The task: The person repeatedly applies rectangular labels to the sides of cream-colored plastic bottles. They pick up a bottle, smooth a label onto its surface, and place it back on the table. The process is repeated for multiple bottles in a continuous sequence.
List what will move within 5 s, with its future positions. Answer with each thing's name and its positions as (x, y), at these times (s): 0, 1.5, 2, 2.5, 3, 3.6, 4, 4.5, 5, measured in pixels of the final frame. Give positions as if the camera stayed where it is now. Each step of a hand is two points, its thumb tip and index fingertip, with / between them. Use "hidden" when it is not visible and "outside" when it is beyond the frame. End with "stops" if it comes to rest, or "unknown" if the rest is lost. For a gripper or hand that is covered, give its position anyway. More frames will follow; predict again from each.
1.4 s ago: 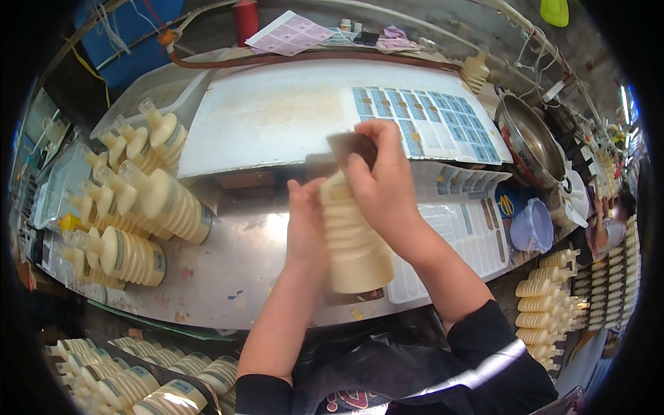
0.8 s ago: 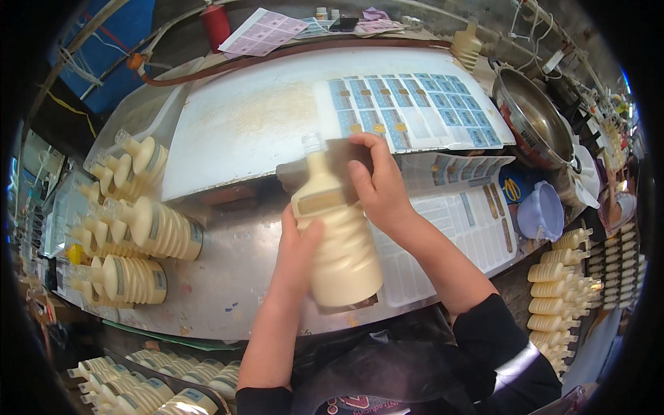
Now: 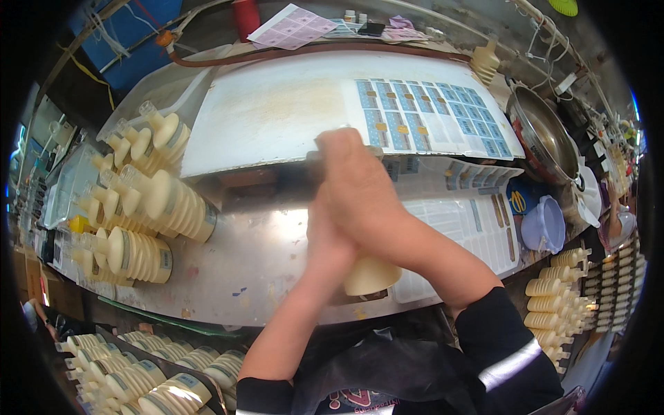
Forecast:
cream ribbed bottle: (363, 244) (354, 226) (352, 234) (345, 224) (349, 221) stops
brown flat scraper: (324, 148) (373, 155) (331, 146) (399, 158) (430, 194) (426, 249) (420, 294) (402, 303) (400, 303)
wide blue label with gold emblem: (418, 132) (418, 132) (418, 132) (418, 132) (417, 141) (362, 263) (361, 269) stops
left hand: (378, 214)/(350, 179) (313, 186)/(340, 182) (322, 179)/(333, 178) (304, 198)/(315, 192) (350, 278)/(315, 246) (343, 260)/(317, 235) (344, 271)/(314, 237) (350, 263)/(316, 234) (349, 266)/(317, 235)
right hand: (333, 154)/(331, 142) (382, 153)/(383, 133) (336, 166)/(339, 144) (410, 159)/(410, 139) (423, 169)/(417, 160) (403, 277)/(393, 275) (401, 268)/(394, 254) (374, 262)/(368, 248) (374, 262)/(368, 250)

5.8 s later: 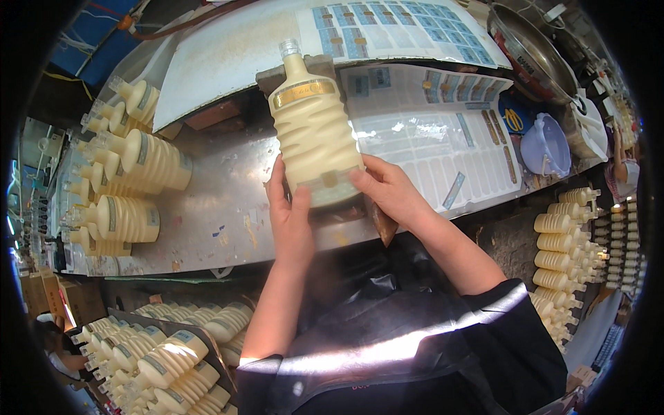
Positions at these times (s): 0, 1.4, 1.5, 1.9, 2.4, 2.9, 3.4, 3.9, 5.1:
brown flat scraper: (385, 223) (374, 183) (376, 184) (377, 217) (376, 203) (371, 200) (364, 198) (357, 196) (340, 155)
wide blue label with gold emblem: (328, 186) (330, 188) (330, 188) (329, 187) (329, 186) (345, 178) (347, 178) (321, 190) (320, 189)
left hand: (302, 185)/(283, 157) (303, 180)/(280, 159) (298, 180)/(280, 158) (298, 184)/(281, 164) (289, 184)/(288, 163) (334, 197)/(299, 163) (330, 197)/(303, 164) (323, 190)/(282, 162) (313, 197)/(287, 168)
right hand: (351, 170)/(340, 164) (380, 181)/(384, 158) (381, 178)/(384, 156) (356, 170)/(349, 162) (369, 159)/(355, 154) (354, 221)/(340, 209) (334, 228)/(317, 211) (366, 183)/(372, 165) (350, 149)/(352, 125)

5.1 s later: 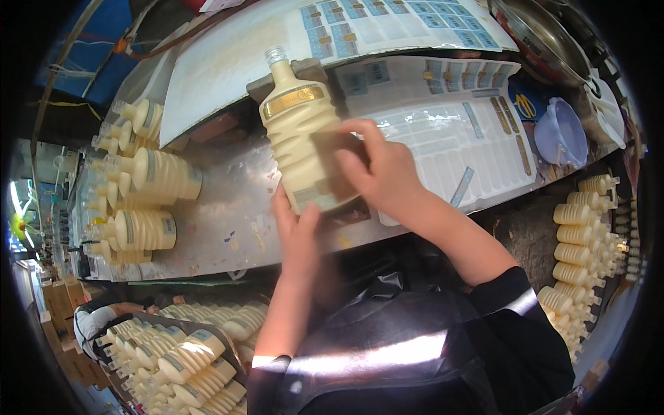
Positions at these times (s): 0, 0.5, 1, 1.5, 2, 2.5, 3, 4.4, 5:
brown flat scraper: (334, 161) (345, 159) (370, 143) (340, 157) (292, 159) (366, 153) (351, 159) hidden (407, 250)
wide blue label with gold emblem: (320, 194) (322, 194) (335, 188) (338, 191) (334, 192) (332, 193) (322, 196) hidden hidden
narrow blue label strip: (463, 187) (463, 187) (463, 187) (463, 187) (463, 187) (463, 187) (463, 187) (463, 190) (365, 191)
left hand: (313, 203)/(288, 175) (318, 202)/(287, 175) (324, 213)/(291, 180) (334, 211)/(296, 178) (328, 210)/(294, 180) (324, 212)/(295, 182) (322, 208)/(297, 184) (401, 215)/(406, 198) (370, 183)/(367, 174)
right hand: (343, 154)/(345, 129) (359, 148)/(361, 125) (377, 137)/(379, 118) (349, 148)/(354, 125) (304, 167)/(297, 149) (368, 150)/(372, 132) (358, 150)/(362, 130) (453, 224)/(453, 206) (392, 196)/(378, 163)

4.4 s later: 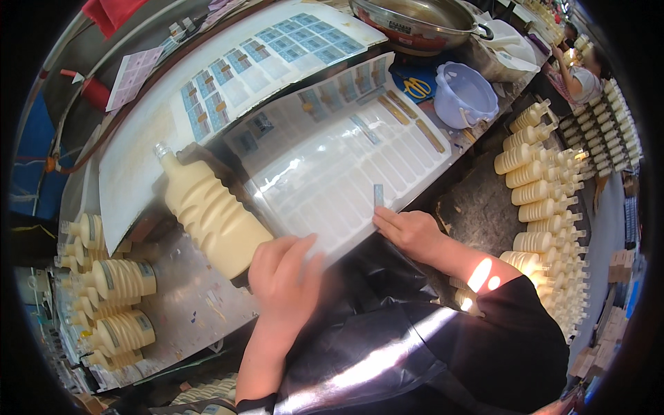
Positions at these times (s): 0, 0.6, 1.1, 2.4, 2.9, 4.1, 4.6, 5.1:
brown flat scraper: hidden (327, 284) (252, 216) (245, 203) (256, 187) (250, 207) (257, 200) (255, 207)
narrow blue label strip: (379, 199) (265, 251) (185, 218) (189, 192) (193, 189) stops
left hand: (314, 253)/(309, 239) (271, 239)/(262, 234) (170, 217)/(171, 214) (177, 198)/(180, 194) (167, 201)/(181, 190) (175, 199)/(191, 186) (175, 200)/(189, 187) unknown
right hand: (384, 233)/(376, 217) (293, 244)/(272, 219) (202, 191)/(211, 195) (205, 175)/(217, 170) (216, 160)/(220, 157) (200, 182)/(218, 164) (210, 167)/(210, 167) (204, 177)/(211, 169)

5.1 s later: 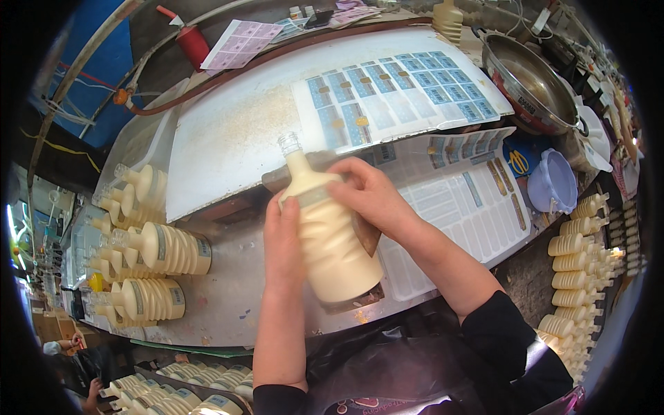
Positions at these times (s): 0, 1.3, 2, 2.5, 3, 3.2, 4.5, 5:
brown flat scraper: (367, 233) (396, 248) (380, 226) (374, 229) (375, 228) (376, 227) (376, 224) (402, 246)
narrow blue label strip: (313, 195) (330, 207) (315, 195) (315, 195) (317, 194) stops
right hand: (326, 187)/(328, 178) (373, 206)/(357, 189) (344, 175)/(343, 176) (335, 180)/(341, 180) (335, 181)/(342, 178) (337, 178)/(341, 177) (338, 177)/(344, 175) (368, 206)/(357, 199)

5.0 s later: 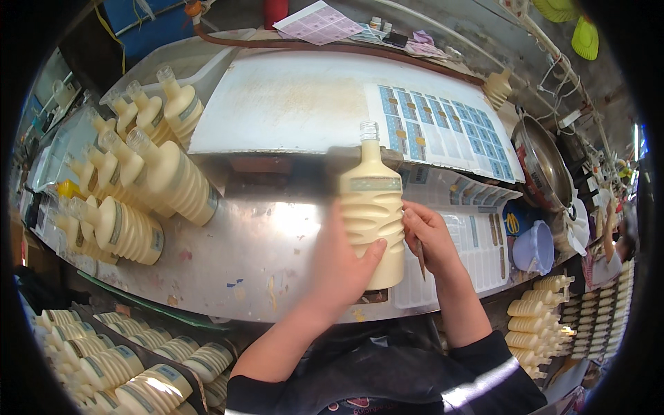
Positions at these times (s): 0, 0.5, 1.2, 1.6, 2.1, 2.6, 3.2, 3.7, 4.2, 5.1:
cream ribbed bottle: (371, 216) (365, 220) (362, 223) (362, 222) (363, 226) (360, 224) (367, 229) (368, 221) stops
brown flat scraper: (420, 255) (400, 278) (397, 238) (409, 220) (372, 150) (391, 154) (359, 139) (398, 159) (389, 153) (394, 160)
narrow blue label strip: (373, 185) (361, 185) (359, 187) (360, 187) (353, 188) (356, 187) (362, 187) stops
left hand: (378, 241)/(341, 197) (361, 241)/(340, 197) (326, 180)/(327, 178) (331, 179)/(332, 176) (338, 182)/(337, 177) (362, 221)/(337, 188) (390, 222)/(351, 178) (379, 238)/(339, 181) (378, 241)/(328, 191) (372, 237)/(335, 177)
right hand: (405, 211)/(390, 204) (390, 226)/(389, 201) (386, 181)/(382, 182) (404, 175)/(395, 175) (383, 151)/(389, 133) (403, 154)/(403, 134) (371, 151)/(371, 131) (406, 161)/(409, 141) (398, 154)/(398, 135) (398, 165)/(407, 143)

